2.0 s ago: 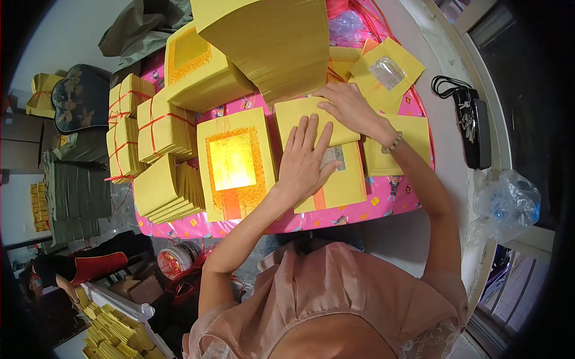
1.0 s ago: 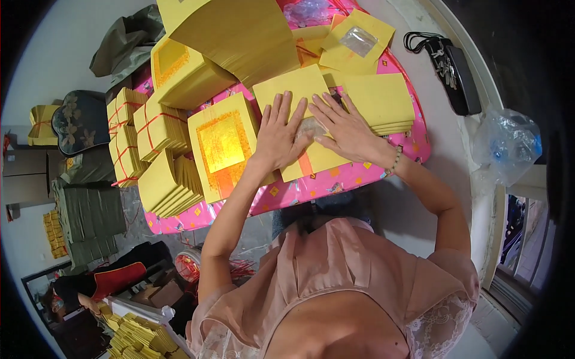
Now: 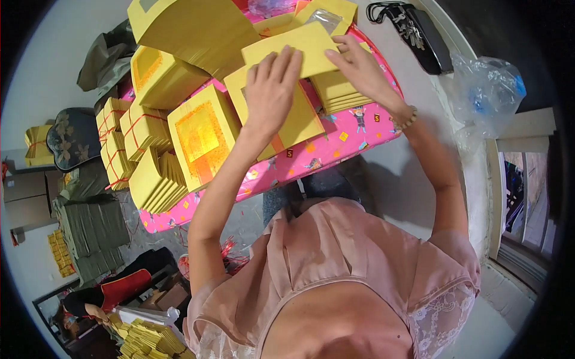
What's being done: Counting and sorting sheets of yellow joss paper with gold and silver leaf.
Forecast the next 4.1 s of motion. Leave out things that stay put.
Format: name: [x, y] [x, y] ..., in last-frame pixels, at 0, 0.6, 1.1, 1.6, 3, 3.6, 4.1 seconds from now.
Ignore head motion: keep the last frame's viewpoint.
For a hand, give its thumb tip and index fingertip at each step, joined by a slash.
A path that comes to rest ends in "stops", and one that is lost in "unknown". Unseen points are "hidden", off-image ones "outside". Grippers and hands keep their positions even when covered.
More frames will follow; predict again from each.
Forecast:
bunch of yellow silver-leaf joss paper: [292, 54] [342, 78] [338, 80] [340, 68] stops
bunch of yellow silver-leaf joss paper: hidden [267, 98] [267, 98] [267, 98] [267, 104] [262, 94] [264, 80]
left hand: [286, 79]/[295, 52] [338, 101]/[346, 78] [336, 109]/[344, 83] [297, 115]/[297, 103] [273, 147]/[274, 142] [266, 132]/[263, 121] [293, 114]/[275, 79]
right hand: [326, 53]/[333, 41] [369, 79]/[369, 64] [365, 80]/[366, 65] [356, 73]/[356, 65] [307, 130]/[310, 126] [299, 117]/[297, 107] [271, 60]/[274, 54]

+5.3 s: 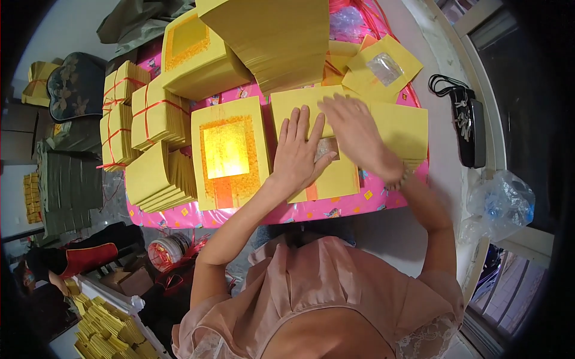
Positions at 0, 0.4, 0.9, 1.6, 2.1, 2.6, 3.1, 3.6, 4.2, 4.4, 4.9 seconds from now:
bunch of yellow silver-leaf joss paper: [308, 109] [312, 110] [310, 110] [309, 104] [369, 111] [386, 133] [384, 132] [384, 137] [396, 127] stops
left hand: [333, 155]/[320, 115] [327, 155]/[320, 115] [318, 161]/[319, 121] [310, 133]/[313, 107] [351, 129]/[377, 107] [374, 153]/[393, 135] [374, 157]/[390, 135] [378, 168]/[387, 138] [337, 167]/[345, 151] [315, 195]/[321, 168] [311, 195]/[317, 172]
right hand: [330, 127]/[323, 101] [331, 155]/[329, 123] [327, 158]/[327, 125] [331, 128]/[330, 119] [399, 115]/[397, 103] [405, 138]/[409, 127] [406, 140]/[410, 127] [385, 151]/[397, 128] [396, 143]/[404, 117] [358, 182]/[359, 155] [341, 191]/[339, 172]

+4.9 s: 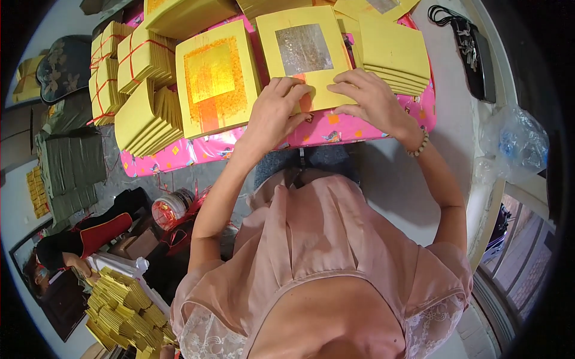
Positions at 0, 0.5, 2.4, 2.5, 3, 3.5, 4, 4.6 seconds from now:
bunch of yellow silver-leaf joss paper: [305, 56] [304, 55] [302, 32] [302, 33] [302, 33] [298, 31] [298, 29] [296, 25]
left hand: [306, 117]/[311, 89] [302, 113]/[302, 95] [324, 77]/[315, 32] [324, 75]/[313, 31] [323, 73]/[311, 31] [321, 76]/[309, 36] [312, 76]/[306, 34] [304, 58]/[303, 29]
right hand: [339, 112]/[335, 90] [338, 97]/[340, 93] [308, 12]/[312, 9] [308, 12]/[311, 9] [306, 16]/[307, 12] [318, 60]/[313, 38] [311, 76]/[317, 41] [321, 50]/[320, 42]

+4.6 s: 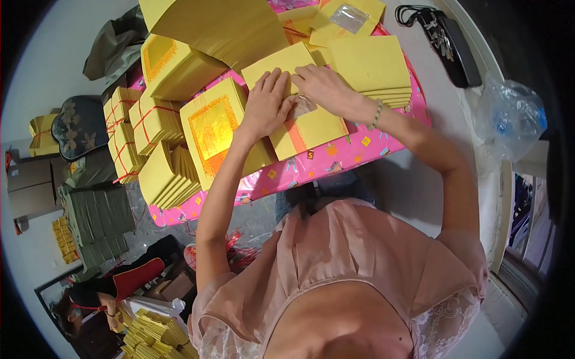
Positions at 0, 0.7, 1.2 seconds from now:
bunch of yellow silver-leaf joss paper: [279, 70] [329, 42] [364, 73]
left hand: [293, 100]/[286, 73] [319, 68]/[333, 38] [358, 99]/[371, 76]
right hand: [306, 89]/[303, 82] [363, 42]/[360, 33] [390, 77]/[390, 70]

